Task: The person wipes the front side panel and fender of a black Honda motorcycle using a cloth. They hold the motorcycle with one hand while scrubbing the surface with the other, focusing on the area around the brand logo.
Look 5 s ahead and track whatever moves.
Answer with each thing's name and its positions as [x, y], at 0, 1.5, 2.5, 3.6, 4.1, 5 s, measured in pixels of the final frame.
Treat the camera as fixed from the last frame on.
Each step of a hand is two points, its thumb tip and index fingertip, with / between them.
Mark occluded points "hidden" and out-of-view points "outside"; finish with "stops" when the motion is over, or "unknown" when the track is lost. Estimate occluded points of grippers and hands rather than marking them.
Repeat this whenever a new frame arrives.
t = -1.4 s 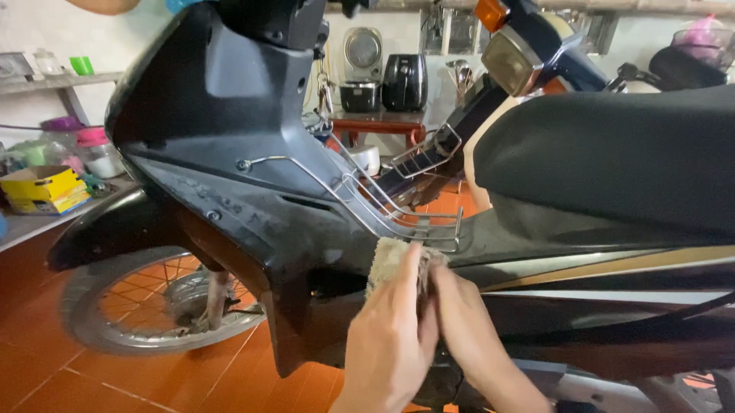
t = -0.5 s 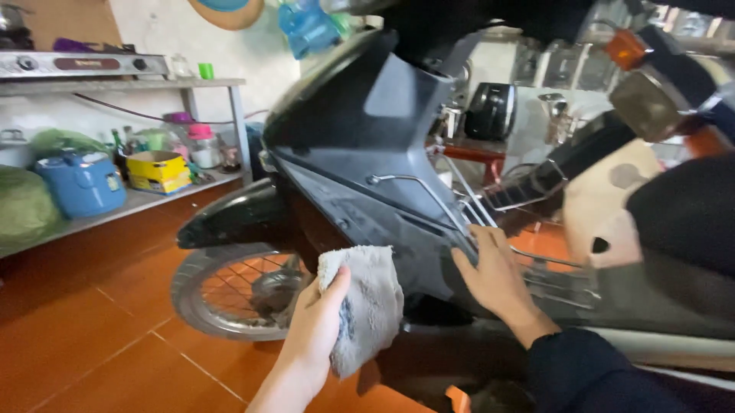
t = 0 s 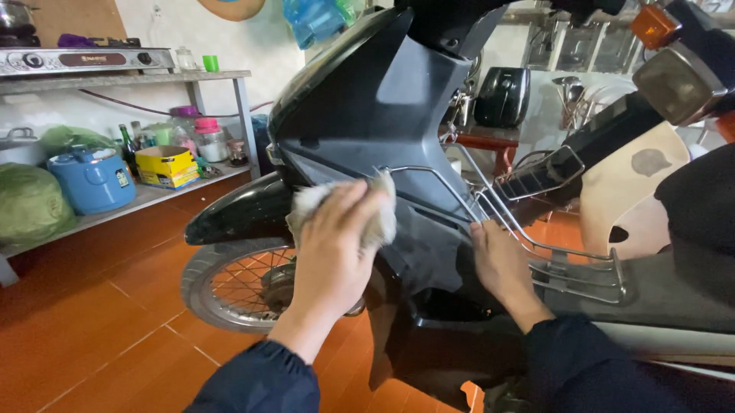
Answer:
grey cleaning cloth: [345, 213] [346, 191] [346, 198] [367, 234] [370, 237] [333, 189]
left hand: [375, 232]/[381, 194] [363, 207]/[374, 184] [363, 226]/[377, 198] [391, 265]/[406, 242] [369, 261]/[402, 249] [355, 213]/[359, 193]
right hand: [475, 225]/[479, 245] [476, 226]/[476, 246] [474, 223]/[479, 242] [474, 226]/[477, 247] [476, 228]/[481, 243] [466, 244]/[482, 247]

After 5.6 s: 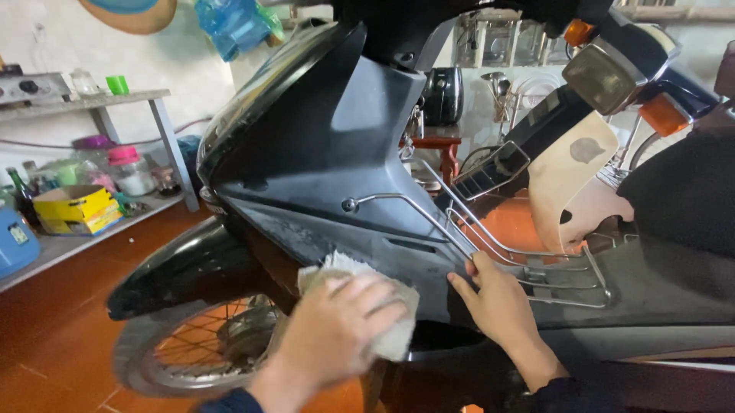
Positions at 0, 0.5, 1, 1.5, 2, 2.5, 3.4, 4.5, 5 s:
grey cleaning cloth: [361, 303] [323, 264] [319, 267] [361, 301] [293, 244] [314, 261] [344, 290] [302, 265] [376, 317]
left hand: [376, 329]/[405, 310] [353, 299]/[363, 264] [355, 296]/[362, 266] [377, 336]/[410, 307] [314, 270]/[327, 243] [346, 293]/[354, 261] [374, 331]/[392, 291] [339, 286]/[353, 272] [402, 361]/[417, 325]
right hand: [452, 279]/[475, 281] [454, 277]/[476, 284] [453, 278]/[474, 284] [432, 273]/[459, 264] [431, 283]/[458, 265] [428, 301]/[461, 260] [429, 299]/[462, 264] stops

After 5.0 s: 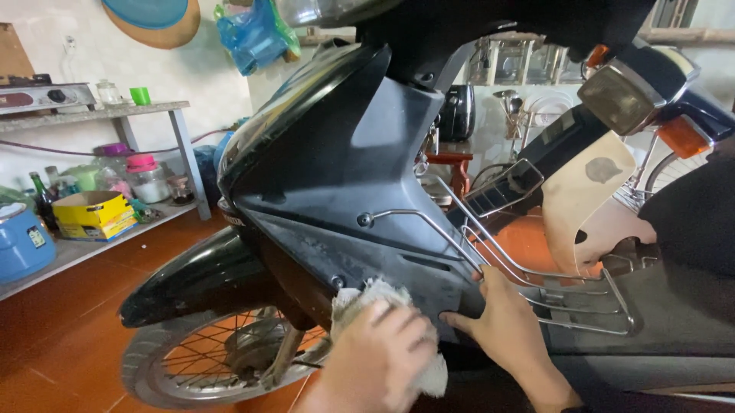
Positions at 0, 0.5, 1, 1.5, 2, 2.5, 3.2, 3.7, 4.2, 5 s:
grey cleaning cloth: [388, 335] [335, 274] [375, 322] [360, 298] [353, 293] [385, 326] [392, 343] [348, 281] [383, 315] [395, 335]
left hand: [415, 382]/[430, 345] [357, 310]/[373, 271] [408, 370]/[425, 333] [377, 326]/[399, 308] [389, 331]/[407, 285] [404, 367]/[429, 335] [407, 391]/[433, 356] [366, 311]/[387, 289] [415, 356]/[431, 314] [421, 379]/[431, 347]

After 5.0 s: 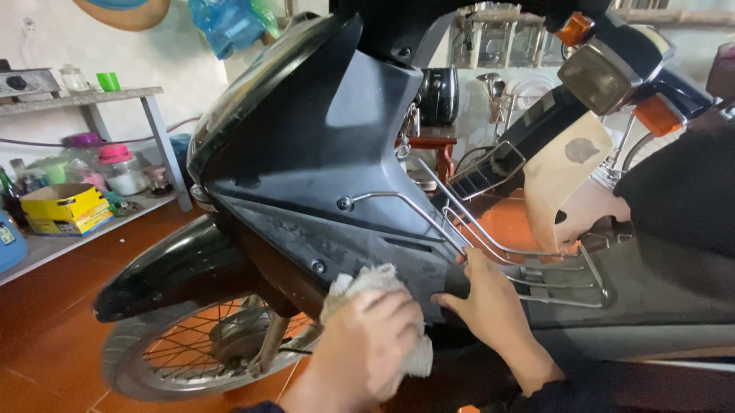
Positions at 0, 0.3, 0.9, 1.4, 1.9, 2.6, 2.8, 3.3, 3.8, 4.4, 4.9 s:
grey cleaning cloth: [377, 318] [374, 306] [367, 304] [284, 249] [245, 222] [304, 268] [321, 285] [302, 255] [361, 309] [351, 289] [343, 279]
left hand: [403, 359]/[412, 328] [410, 336]/[417, 308] [373, 348]/[407, 321] [317, 285]/[324, 239] [271, 242]/[241, 208] [312, 283]/[292, 244] [328, 299]/[302, 267] [318, 272]/[311, 232] [380, 325]/[404, 310] [378, 338]/[391, 297] [356, 316]/[374, 281]

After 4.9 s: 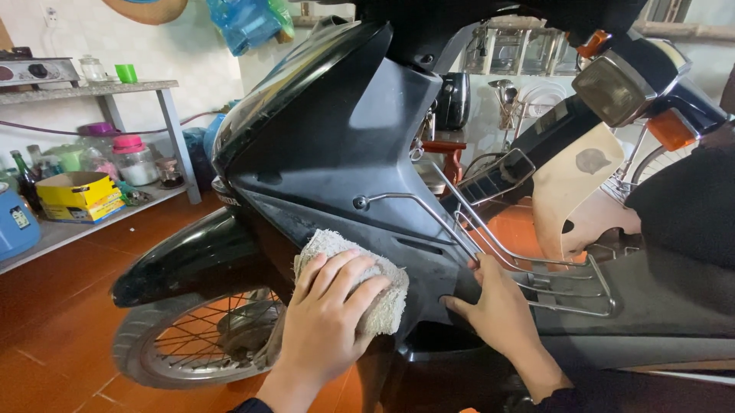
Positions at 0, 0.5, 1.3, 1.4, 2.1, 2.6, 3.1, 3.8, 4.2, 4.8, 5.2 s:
grey cleaning cloth: [353, 280] [351, 284] [355, 280] [363, 281] [320, 256] [321, 264] [307, 272] [314, 277] [345, 203] [337, 269] [343, 274]
left hand: [364, 317]/[383, 283] [375, 321]/[385, 285] [381, 321]/[391, 284] [387, 314]/[400, 276] [300, 212]/[284, 196] [282, 227]/[272, 209] [293, 234]/[294, 248] [292, 271]/[327, 247] [312, 217]/[346, 183] [377, 321]/[378, 261] [336, 256]/[335, 225]

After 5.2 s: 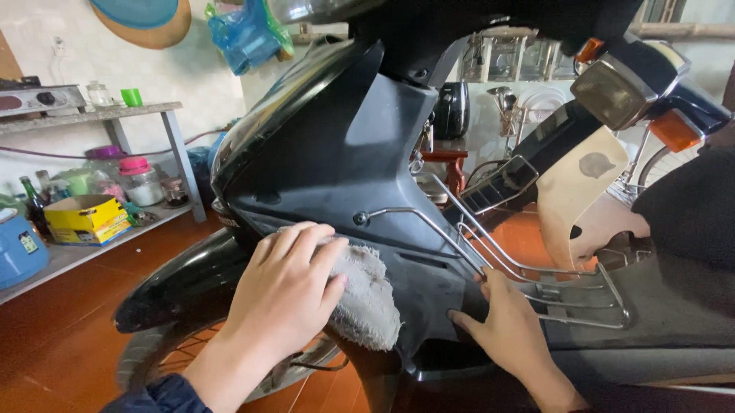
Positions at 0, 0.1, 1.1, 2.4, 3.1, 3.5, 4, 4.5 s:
grey cleaning cloth: [347, 289] [348, 287] [335, 277] [351, 297] [325, 270] [339, 280] [385, 321] [348, 279]
left hand: [340, 271]/[338, 240] [335, 262]/[327, 233] [368, 283]/[340, 254] [390, 335]/[382, 297] [372, 306]/[366, 283] [379, 320]/[378, 288] [407, 349]/[418, 336] [380, 318]/[382, 290]
right hand: [451, 317]/[478, 280] [451, 317]/[477, 279] [452, 316]/[479, 282] [452, 316]/[477, 281] [451, 315]/[477, 269] [452, 315]/[479, 269] [451, 315]/[479, 262] [440, 324]/[482, 245]

